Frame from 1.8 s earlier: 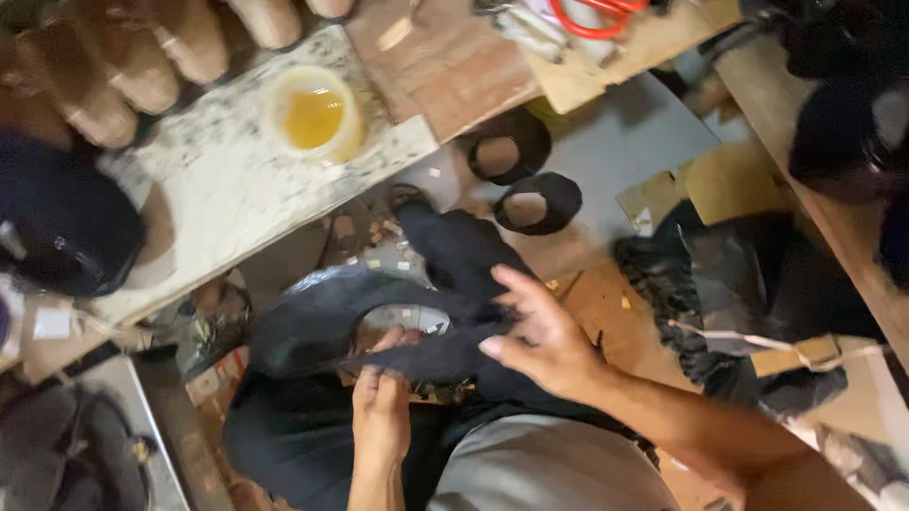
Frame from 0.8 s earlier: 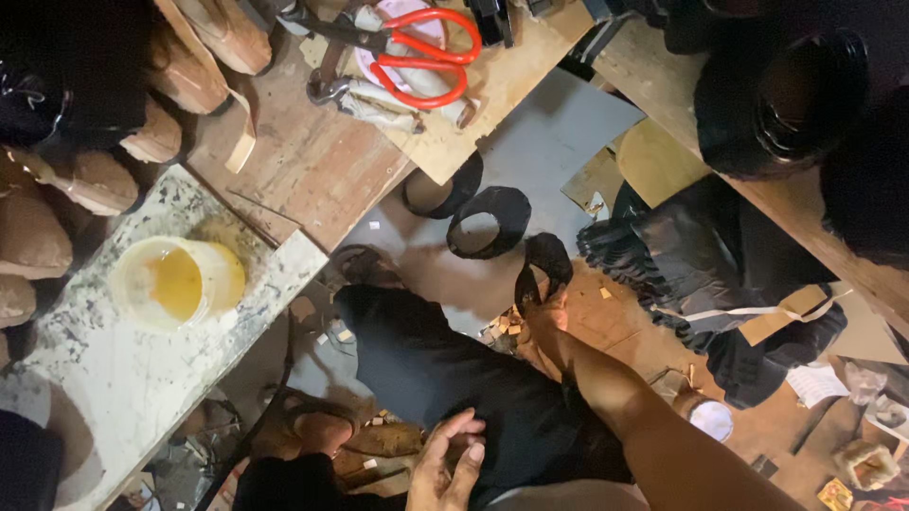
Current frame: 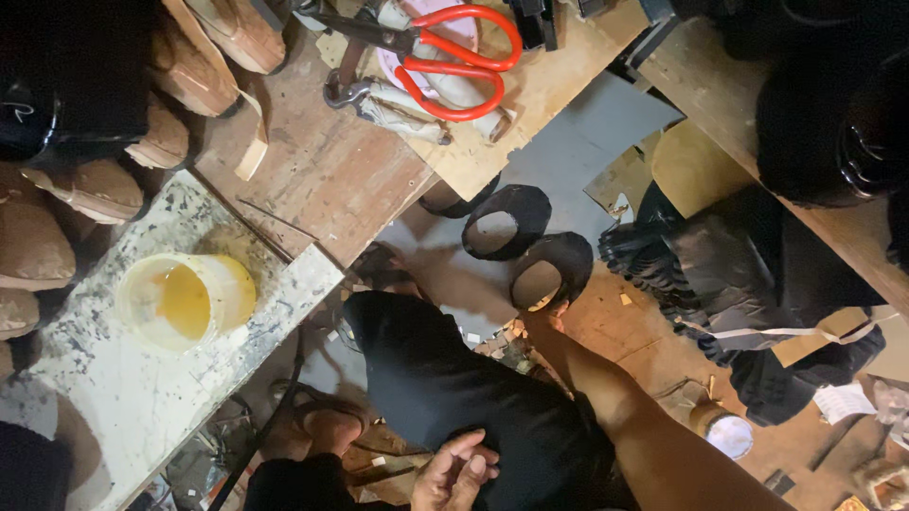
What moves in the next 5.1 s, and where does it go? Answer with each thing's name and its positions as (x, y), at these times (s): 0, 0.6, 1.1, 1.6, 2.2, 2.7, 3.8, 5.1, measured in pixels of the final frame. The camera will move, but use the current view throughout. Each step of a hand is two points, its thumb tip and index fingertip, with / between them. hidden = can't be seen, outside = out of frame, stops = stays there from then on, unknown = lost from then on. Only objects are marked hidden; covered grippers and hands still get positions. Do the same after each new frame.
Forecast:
black shoe upper: (31, 471) (31, 471) (31, 471) outside (320, 465) outside outside outside
left hand: (480, 459)/(480, 437) (387, 465)/(390, 441) outside outside outside outside outside outside
right hand: (507, 288)/(528, 272) (499, 335)/(508, 312) (505, 343)/(512, 311) (496, 328)/(501, 292) (333, 420)/(300, 383) (208, 380)/(164, 306) outside (209, 357)/(178, 300)

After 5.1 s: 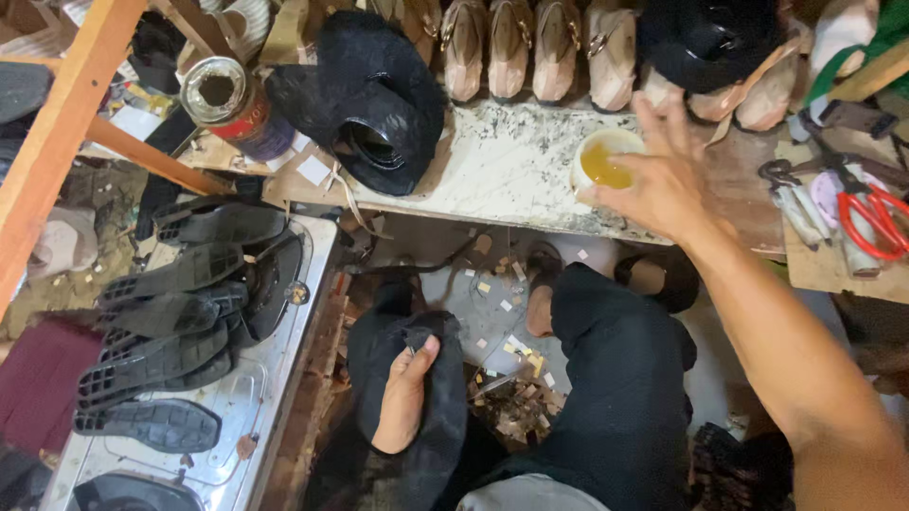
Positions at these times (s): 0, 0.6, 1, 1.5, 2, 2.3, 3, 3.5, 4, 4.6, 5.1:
black shoe upper: (423, 405) (476, 408) (481, 408) (481, 399) (473, 403) (436, 403) (470, 398) (469, 383) (440, 401) (462, 389) (466, 394)
left hand: (432, 338)/(440, 340) (482, 326)/(489, 315) (480, 335)/(496, 322) (479, 320)/(489, 307) (461, 320)/(480, 310) (445, 312)/(456, 314) (481, 316)/(496, 310) (482, 322)/(499, 328) (464, 350)/(480, 355) (495, 343)/(509, 348) (497, 343)/(511, 349)
right hand: (588, 199)/(608, 162) (540, 349)/(510, 335) (554, 350)/(525, 348) (541, 362)/(519, 366) (549, 270)/(552, 233) (596, 204)/(611, 181) (544, 330)/(515, 313) (524, 350)/(522, 285) (577, 207)/(600, 175) (548, 349)/(518, 331) (561, 351)/(528, 335)

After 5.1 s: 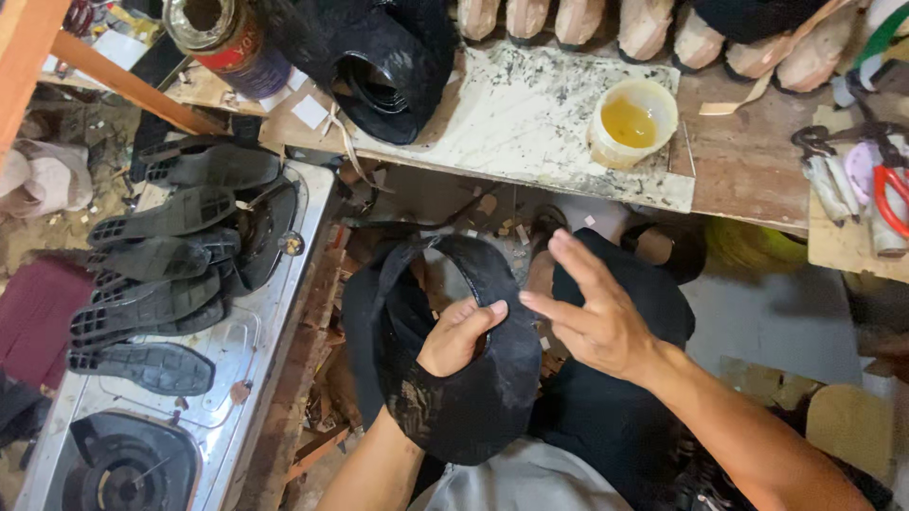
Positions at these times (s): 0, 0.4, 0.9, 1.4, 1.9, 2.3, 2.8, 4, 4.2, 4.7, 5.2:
black shoe upper: (462, 355) (458, 347) (435, 331) (432, 338) (434, 334) (455, 349) (440, 338) (417, 366) (415, 358) (441, 364) (429, 359)
left hand: (496, 305)/(511, 311) (484, 293)/(502, 292) (457, 273)/(478, 267) (463, 309)/(472, 322) (470, 308)/(486, 317) (499, 328)/(520, 334) (477, 303)/(493, 311) (458, 325)/(478, 323) (456, 325)/(477, 315) (487, 344)/(509, 327) (474, 327)/(495, 315)
right hand: (562, 316)/(530, 299) (557, 324)/(522, 314) (539, 334)/(526, 299) (589, 160)/(611, 115) (584, 287)/(577, 271) (551, 330)/(525, 311) (561, 344)/(534, 336) (597, 166)/(619, 123) (608, 196)/(621, 198) (553, 335)/(524, 323) (555, 344)/(533, 333)

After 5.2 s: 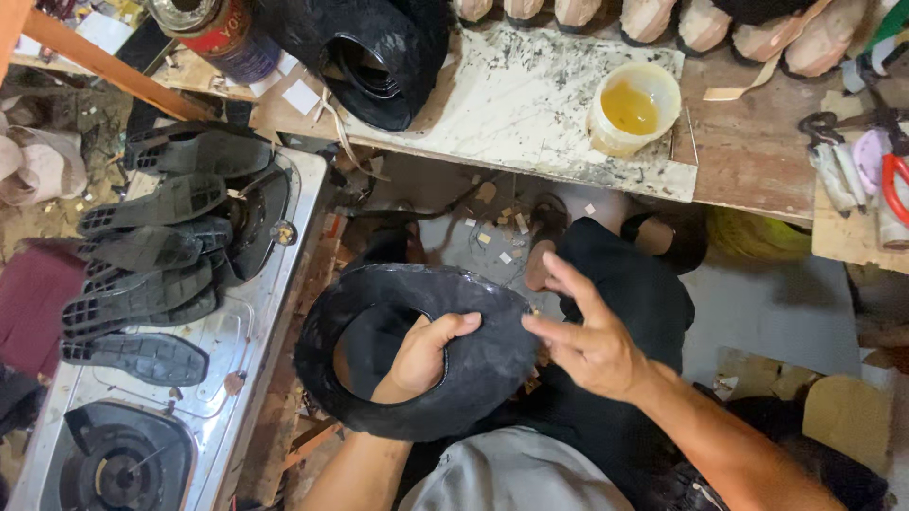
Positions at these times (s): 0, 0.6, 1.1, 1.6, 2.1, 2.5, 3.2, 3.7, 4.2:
black shoe upper: (422, 351) (417, 350) (422, 364) (430, 333) (471, 339) (463, 349) (454, 328) (443, 335) (454, 336)
left hand: (468, 319)/(490, 307) (465, 320)/(486, 308) (427, 297)/(433, 303) (425, 285)/(431, 272) (477, 298)/(494, 290) (472, 314)/(487, 294) (451, 288)/(464, 282) (470, 297)/(488, 308) (479, 298)/(497, 309)
right hand: (551, 336)/(528, 325) (544, 319)/(531, 312) (561, 258)/(549, 235) (603, 147)/(625, 118) (534, 311)/(516, 280) (547, 308)/(525, 296) (530, 313)/(522, 286) (617, 155)/(632, 123) (525, 318)/(501, 292)

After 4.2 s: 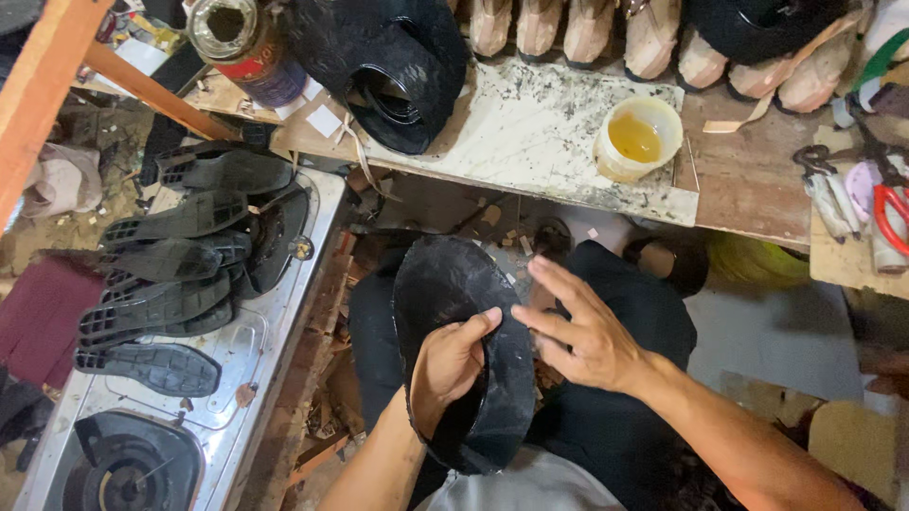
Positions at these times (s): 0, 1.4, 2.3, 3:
black shoe upper: (464, 352) (460, 333) (462, 320) (469, 336)
left hand: (490, 315)/(507, 326) (501, 317)/(507, 323) (501, 310)/(516, 312) (513, 328)/(529, 335)
right hand: (536, 335)/(514, 308) (549, 294)/(544, 245) (542, 344)/(521, 317) (573, 318)/(544, 302)

